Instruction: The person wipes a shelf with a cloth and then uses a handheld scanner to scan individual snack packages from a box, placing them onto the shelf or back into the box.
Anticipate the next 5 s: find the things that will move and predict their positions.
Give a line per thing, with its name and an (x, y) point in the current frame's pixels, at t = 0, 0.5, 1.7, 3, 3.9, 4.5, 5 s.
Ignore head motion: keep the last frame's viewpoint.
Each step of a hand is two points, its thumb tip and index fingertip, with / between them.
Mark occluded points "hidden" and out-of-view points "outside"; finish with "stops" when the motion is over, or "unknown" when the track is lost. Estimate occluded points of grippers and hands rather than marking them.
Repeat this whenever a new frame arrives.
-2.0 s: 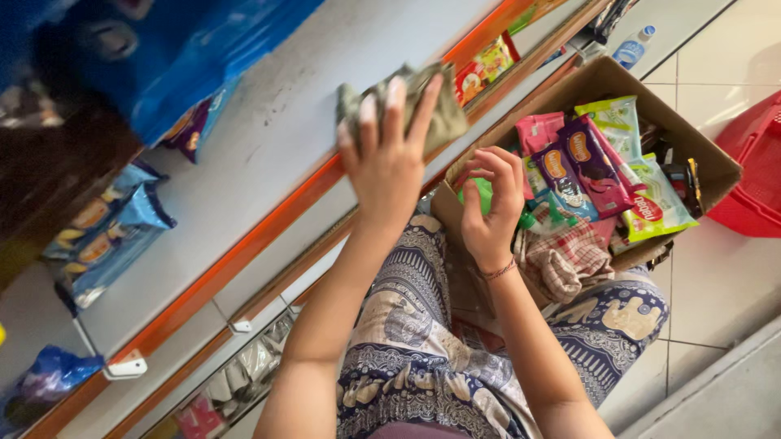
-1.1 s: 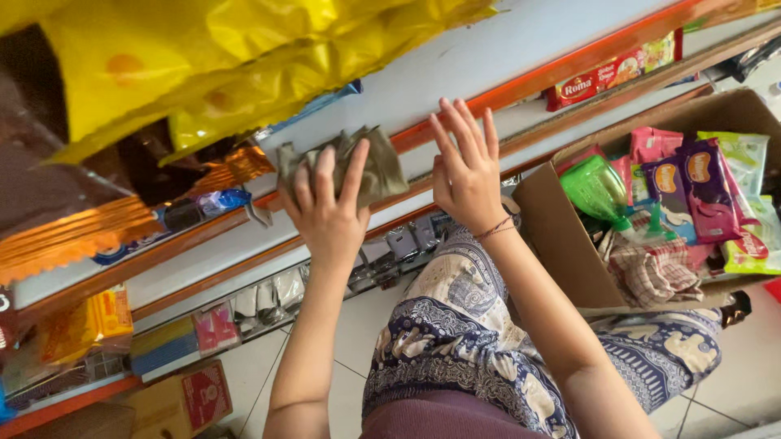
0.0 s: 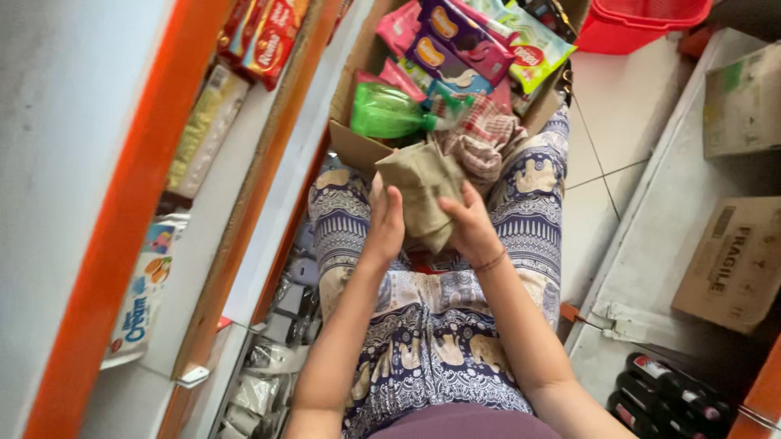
olive green cloth: (423, 191) (560, 148) (487, 131) stops
red and white checked cloth: (480, 134) (491, 130) (426, 215) (64, 372) (96, 281) (112, 177) outside
left hand: (396, 186)/(388, 158) (475, 164)/(474, 121) (354, 210)/(381, 205) (166, 311)/(69, 353) (147, 255)/(70, 251) (147, 169)/(99, 128) outside
right hand: (441, 200)/(442, 166) (573, 155)/(591, 135) (470, 206)/(459, 182) (165, 276)/(108, 276) (145, 226)/(104, 215) (239, 128)/(198, 106) (317, 16)/outside

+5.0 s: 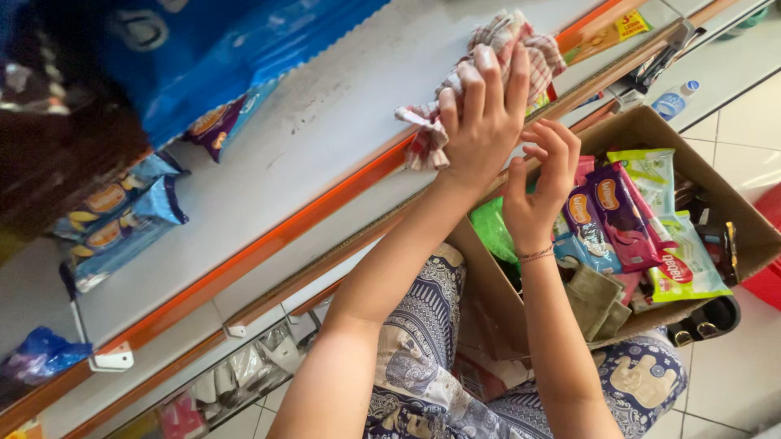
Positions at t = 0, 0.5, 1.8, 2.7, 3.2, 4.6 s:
red and white checked cloth: (486, 85) (487, 80) (360, 173) (239, 257) (208, 275) (540, 186)
left hand: (505, 74)/(509, 40) (512, 78)/(542, 38) (417, 173)/(414, 158) (268, 264)/(228, 244) (227, 290)/(209, 276) (552, 209)/(551, 167)
right hand: (516, 159)/(531, 129) (533, 186)/(550, 156) (511, 188)/(522, 164) (361, 252)/(341, 225) (326, 245)/(296, 201) (575, 280)/(603, 272)

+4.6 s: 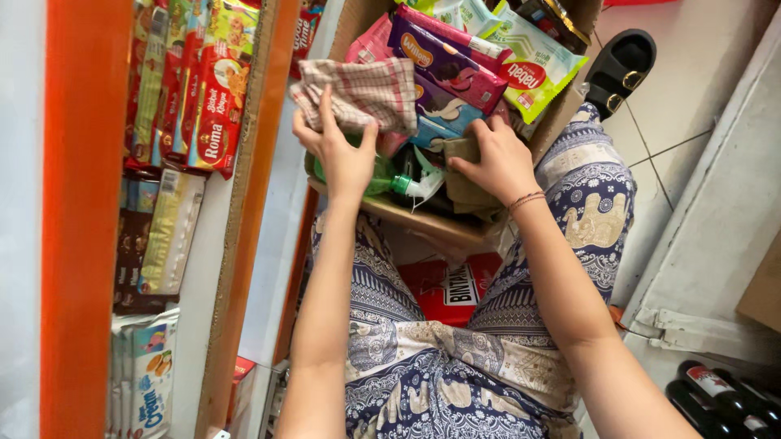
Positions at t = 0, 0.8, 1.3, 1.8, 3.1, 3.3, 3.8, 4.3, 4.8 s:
olive green cloth: (470, 174) (491, 172) (482, 185) (488, 177) stops
green spray bottle: (372, 174) (345, 148) (362, 163) stops
black handheld barcode scanner: hidden (441, 187) (441, 187) (441, 191) (422, 204) (378, 291) outside outside outside
purple and blue Willong cookie pack: (439, 107) (439, 107) (439, 107) (442, 108) (523, 91) (488, 124) (430, 302) (424, 306) (408, 313)
left hand: (370, 122)/(326, 84) (403, 141)/(389, 110) (427, 183)/(388, 158) (431, 175)/(394, 149) (429, 226)/(429, 190) (398, 262)/(404, 220) (394, 348)/(387, 307) (381, 407)/(333, 363) outside/(409, 432)
right hand: (453, 163)/(472, 133) (507, 144)/(495, 126) (461, 162)/(475, 136) (464, 149)/(472, 140) (527, 117)/(511, 86) (487, 172)/(497, 116) (451, 324)/(442, 314) (459, 346)/(449, 300) (434, 352)/(424, 326)

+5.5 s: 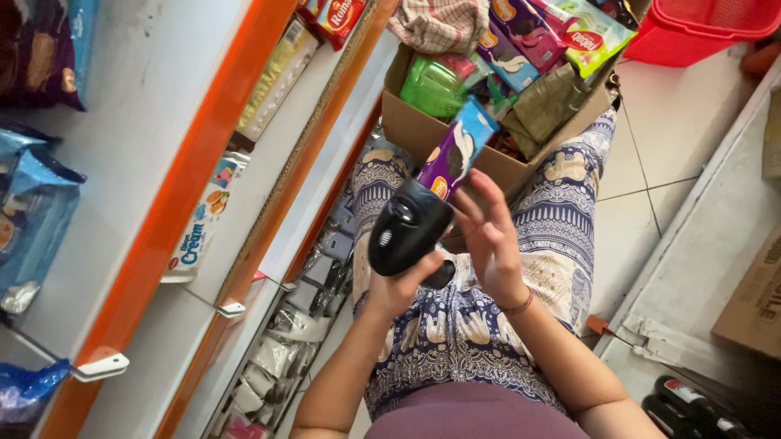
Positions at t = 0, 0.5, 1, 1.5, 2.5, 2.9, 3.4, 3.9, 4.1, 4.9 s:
black handheld barcode scanner: (410, 229) (334, 254) (217, 229) (231, 161) (245, 148) (425, 138) (492, 31) (562, 46) (538, 41) (501, 137)
purple and blue Willong cookie pack: (455, 149) (410, 178) (250, 101) (213, 38) (198, 55) stops
purple and pink Willong cookie pack: (527, 29) (527, 29) (527, 29) (527, 29) (527, 29) (527, 29) (531, 26) (533, 12) (534, 5) (526, 95)
left hand: (442, 255)/(435, 212) (367, 282)/(339, 221) (253, 228)/(171, 192) (264, 179)/(160, 130) (279, 164)/(209, 125) (432, 156)/(421, 130) (510, 54)/(504, 56) (565, 74)/(556, 11) (555, 63)/(538, 21) (518, 160)/(500, 131)
right hand: (490, 225)/(477, 175) (451, 167)/(443, 148) (290, 74)/(277, 35) (260, 8)/outside outside (471, 76)/(484, 46) (551, 64)/(570, 50) (555, 58)/(547, 52) (558, 51)/(558, 35) (561, 111)/(553, 86)

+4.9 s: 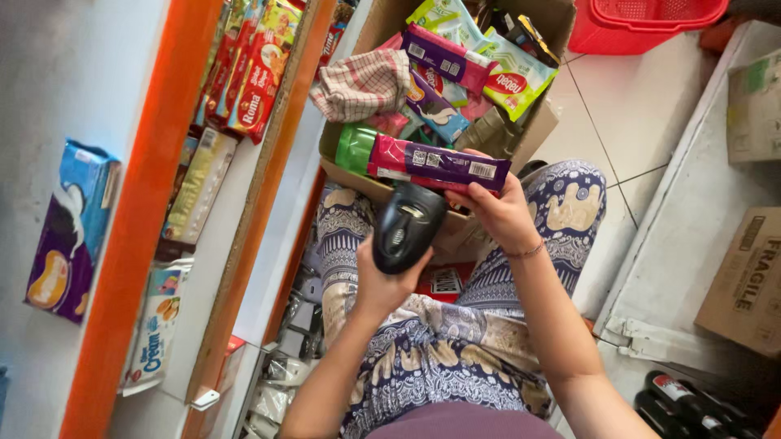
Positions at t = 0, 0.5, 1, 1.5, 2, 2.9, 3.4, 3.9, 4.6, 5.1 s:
black handheld barcode scanner: (408, 228) (442, 323) (431, 384) (312, 363) (282, 326) (182, 279) (209, 226) (228, 215) (325, 220) (417, 104)
purple and pink Willong cookie pack: (439, 165) (431, 231) (391, 285) (380, 293) (342, 225) (240, 120) (212, 52) (177, 65) (134, 82) (134, 82)
purple and blue Willong cookie pack: (431, 104) (431, 104) (431, 104) (431, 104) (431, 104) (431, 104) (431, 104) (431, 104) (444, 116) (453, 124)
left hand: (427, 249)/(406, 222) (451, 350)/(442, 333) (450, 410)/(398, 333) (339, 391)/(331, 336) (315, 356)/(270, 302) (227, 292)/(172, 261) (243, 233)/(147, 204) (262, 237)/(179, 203) (337, 252)/(300, 207) (435, 124)/(425, 116)
right hand: (470, 185)/(463, 154) (456, 269)/(456, 231) (419, 339)/(403, 290) (404, 301)/(429, 248) (370, 209)/(363, 195) (265, 107)/(258, 68) (182, 25)/outside (233, 42)/(207, 13) (375, 117)/(394, 85) (459, 133)/(472, 113)

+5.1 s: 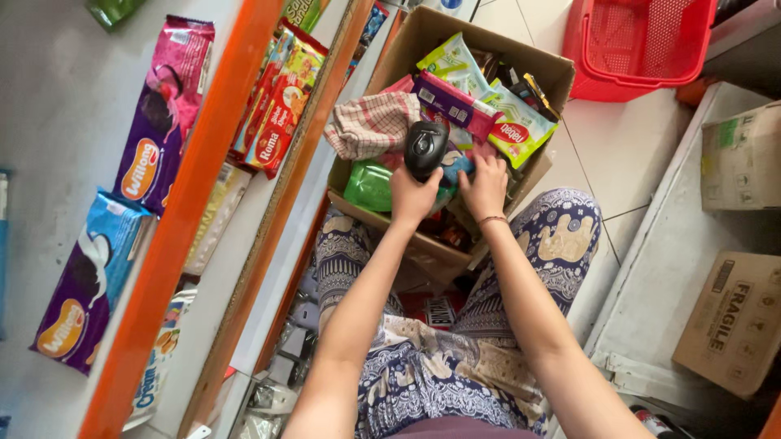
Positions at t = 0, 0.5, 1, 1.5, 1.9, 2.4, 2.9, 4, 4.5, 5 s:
black handheld barcode scanner: (425, 149) (442, 165) (400, 234) (419, 310) (459, 354) (459, 378) (362, 339) (214, 382) (155, 402) (136, 408)
purple and blue Willong cookie pack: (454, 165) (439, 126) (459, 218) (473, 255) (459, 268) (432, 284) (425, 298) (250, 271) (137, 280) (106, 284)
left hand: (440, 169)/(432, 161) (458, 194)/(455, 170) (427, 265)/(427, 231) (441, 335)/(434, 319) (461, 377)/(459, 360) (475, 410)/(433, 317) (389, 364)/(387, 321) (260, 384)/(228, 366) (201, 396)/(150, 380) (176, 400)/(89, 390)
right hand: (459, 174)/(473, 156) (457, 176)/(461, 179) (488, 215)/(518, 178) (499, 285)/(498, 261) (482, 298)/(484, 277) (466, 322)/(456, 295) (455, 306)/(487, 271) (311, 248)/(305, 208) (190, 235)/(174, 207) (163, 226)/(141, 203)

